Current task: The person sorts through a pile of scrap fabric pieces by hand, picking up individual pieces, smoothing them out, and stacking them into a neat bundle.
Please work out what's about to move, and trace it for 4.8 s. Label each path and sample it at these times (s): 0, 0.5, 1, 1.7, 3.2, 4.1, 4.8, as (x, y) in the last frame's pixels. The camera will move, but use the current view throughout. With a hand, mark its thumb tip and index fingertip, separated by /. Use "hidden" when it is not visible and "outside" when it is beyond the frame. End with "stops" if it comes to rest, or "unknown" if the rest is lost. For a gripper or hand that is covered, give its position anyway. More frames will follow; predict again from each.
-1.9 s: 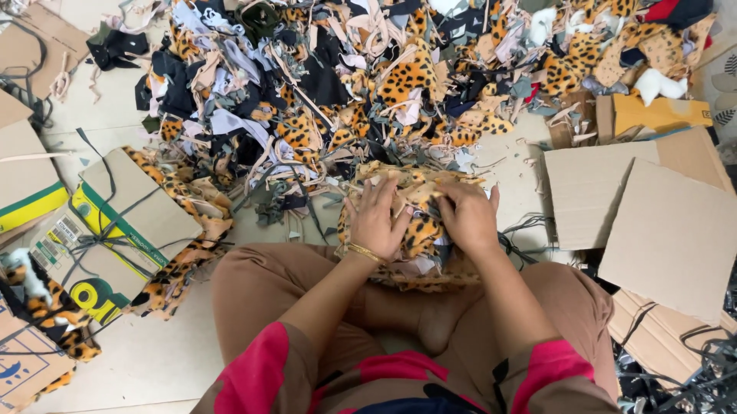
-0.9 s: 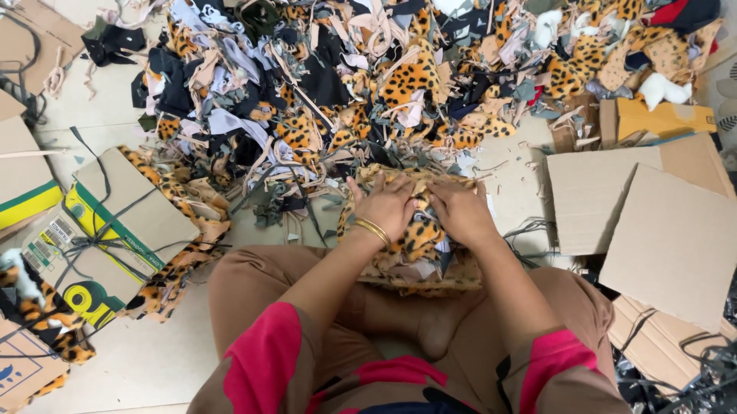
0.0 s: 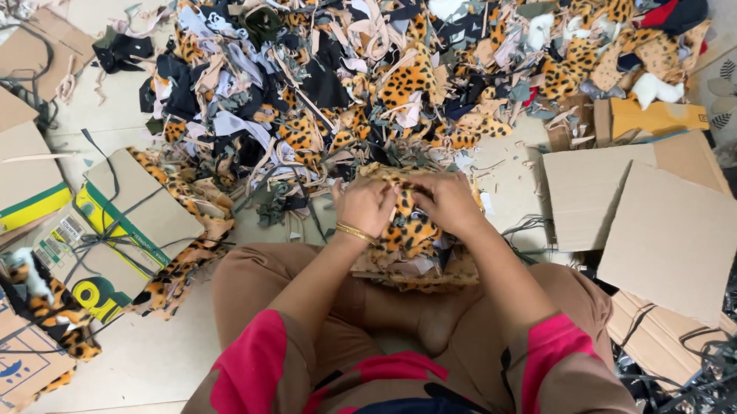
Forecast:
bunch of small fabric shreds: (430, 156) (430, 156) (430, 156) (430, 159) (450, 216) (458, 248) (466, 244)
left hand: (396, 188)/(394, 191) (408, 199)/(409, 179) (402, 225)/(410, 201) (392, 153)/(397, 142) (440, 224)/(443, 212) (457, 260)/(454, 221) (452, 259)/(447, 258)
right hand: (415, 200)/(411, 180) (418, 204)/(421, 182) (420, 252)/(416, 235) (464, 171)/(471, 156) (448, 233)/(453, 202) (488, 250)/(484, 236) (496, 239)/(492, 221)

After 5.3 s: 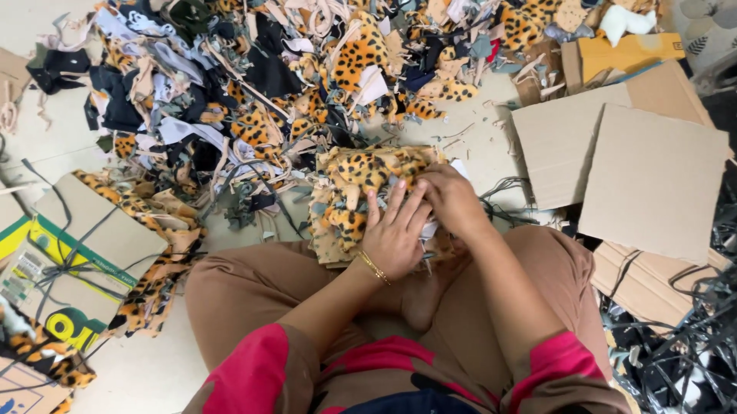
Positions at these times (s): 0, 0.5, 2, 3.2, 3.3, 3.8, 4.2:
left hand: (417, 236)/(426, 204) (419, 240)/(423, 186) (411, 242)/(427, 205) (417, 245)/(422, 203) (418, 242)/(421, 201) (363, 180)/(355, 145) (291, 148)/(277, 129)
right hand: (427, 185)/(426, 179) (439, 218)/(437, 200) (439, 236)/(441, 233) (436, 238)/(439, 230) (426, 238)/(429, 229) (408, 198)/(410, 193) (301, 138)/(304, 135)

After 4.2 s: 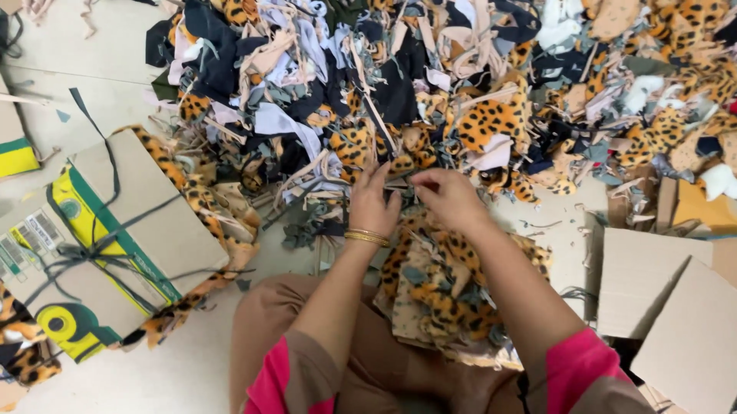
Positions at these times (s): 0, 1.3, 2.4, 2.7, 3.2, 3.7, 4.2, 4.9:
small beige fabric scrap: hidden (402, 184) (391, 180) (416, 198) (484, 285) (480, 310) (471, 316) (458, 325)
small grey fabric scrap: hidden (452, 153) (449, 161) (500, 189) (594, 265) (535, 307) hidden hidden
left hand: (396, 192)/(387, 164) (396, 188)/(390, 173) (380, 174)/(374, 165) (398, 184)/(393, 173) (463, 259)/(464, 240) (458, 288)/(463, 267) (460, 287)/(463, 256) (434, 213)/(420, 182)
right hand: (417, 189)/(415, 183) (461, 164)/(468, 136) (458, 168)/(454, 155) (521, 190)/(514, 182) (615, 272)/(605, 255) (540, 313)/(535, 292) (474, 296)/(478, 263) (519, 150)/(514, 137)

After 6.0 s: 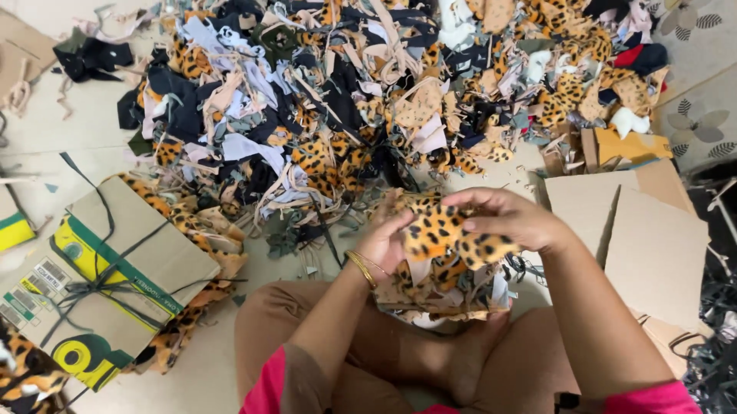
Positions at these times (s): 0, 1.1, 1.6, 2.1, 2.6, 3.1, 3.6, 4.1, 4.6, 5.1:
large leopard-print fabric piece: (449, 233) (447, 228) (440, 221) (440, 221) (440, 221) (440, 221) (440, 221) hidden hidden hidden
wide leopard-print fabric piece: (419, 105) (419, 105) (419, 105) (394, 109) (428, 172) (443, 260) (453, 253) stops
narrow leopard-print fabric piece: (491, 147) (491, 147) (491, 147) (491, 147) (491, 147) (491, 147) (491, 147) (491, 147) (476, 149) (493, 174)
navy fabric scrap: hidden hidden hidden hidden hidden (455, 142) (455, 142) (455, 142) (455, 142) (469, 194)
left hand: (395, 199)/(405, 189) (420, 225)/(412, 208) (422, 204)/(417, 182) (370, 193)/(362, 175) (439, 192)/(415, 140) (412, 249)/(400, 237) (441, 258)/(450, 226) (425, 256)/(428, 229) (430, 250)/(424, 221) (450, 223)/(440, 196)
right hand: (465, 229)/(443, 205) (475, 222)/(473, 206) (431, 186)/(431, 173) (399, 131)/(395, 112) (441, 179)/(447, 175) (466, 259)/(462, 241) (448, 259)/(456, 229) (438, 252)/(438, 229) (461, 166)/(465, 151) (504, 190)/(499, 175)

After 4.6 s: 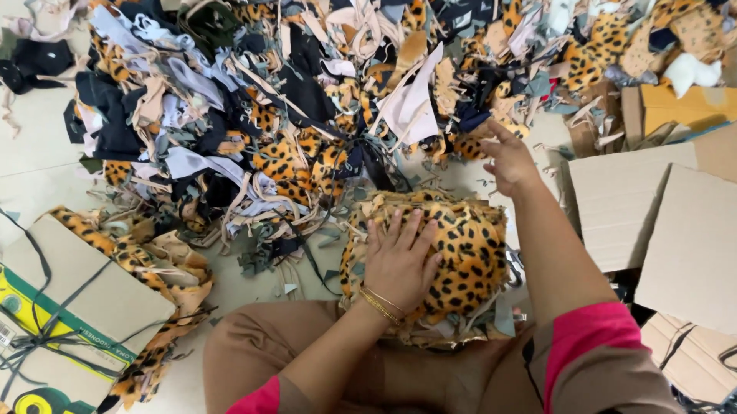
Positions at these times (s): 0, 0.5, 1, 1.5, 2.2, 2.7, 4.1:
narrow leopard-print fabric piece: (503, 124) (507, 178) (517, 329) (466, 330) (466, 324) (441, 321) (435, 322)
navy fabric scrap: (472, 118) (480, 200) (552, 292) (492, 248) (446, 177) stops
left hand: (438, 257)/(432, 222) (453, 240)/(444, 203) (514, 324)/(534, 313) (460, 327)/(469, 325) (489, 390)/(487, 397) (388, 310)/(393, 288) (429, 344)/(428, 308)
right hand: (484, 145)/(491, 124) (526, 197)/(521, 177) (554, 280)/(510, 288) (545, 262)/(547, 250) (532, 243)/(446, 251) (481, 333)/(481, 312) (479, 318)/(487, 289)

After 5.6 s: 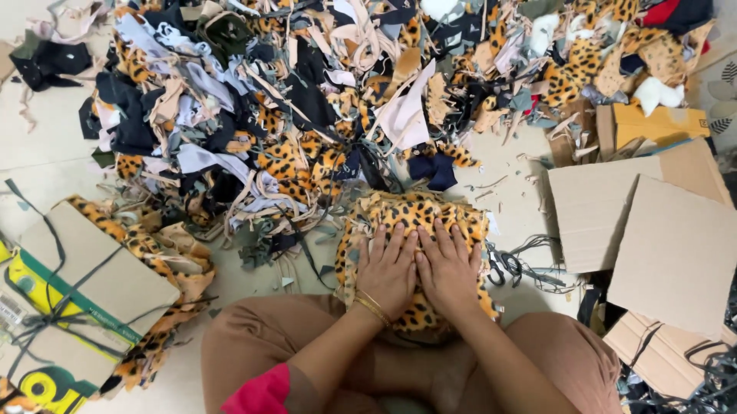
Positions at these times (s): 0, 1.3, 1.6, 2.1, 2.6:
wide leopard-print fabric piece: (421, 230) (414, 279) (411, 266) (412, 245) (439, 243)
left hand: (413, 263)/(414, 231) (385, 193)/(389, 202) (390, 221)/(393, 213) (386, 233)/(385, 209) (430, 257)/(432, 205)
right hand: (420, 253)/(423, 228) (413, 246)/(406, 238) (396, 225)/(391, 219) (383, 261)/(388, 226) (438, 270)/(443, 235)

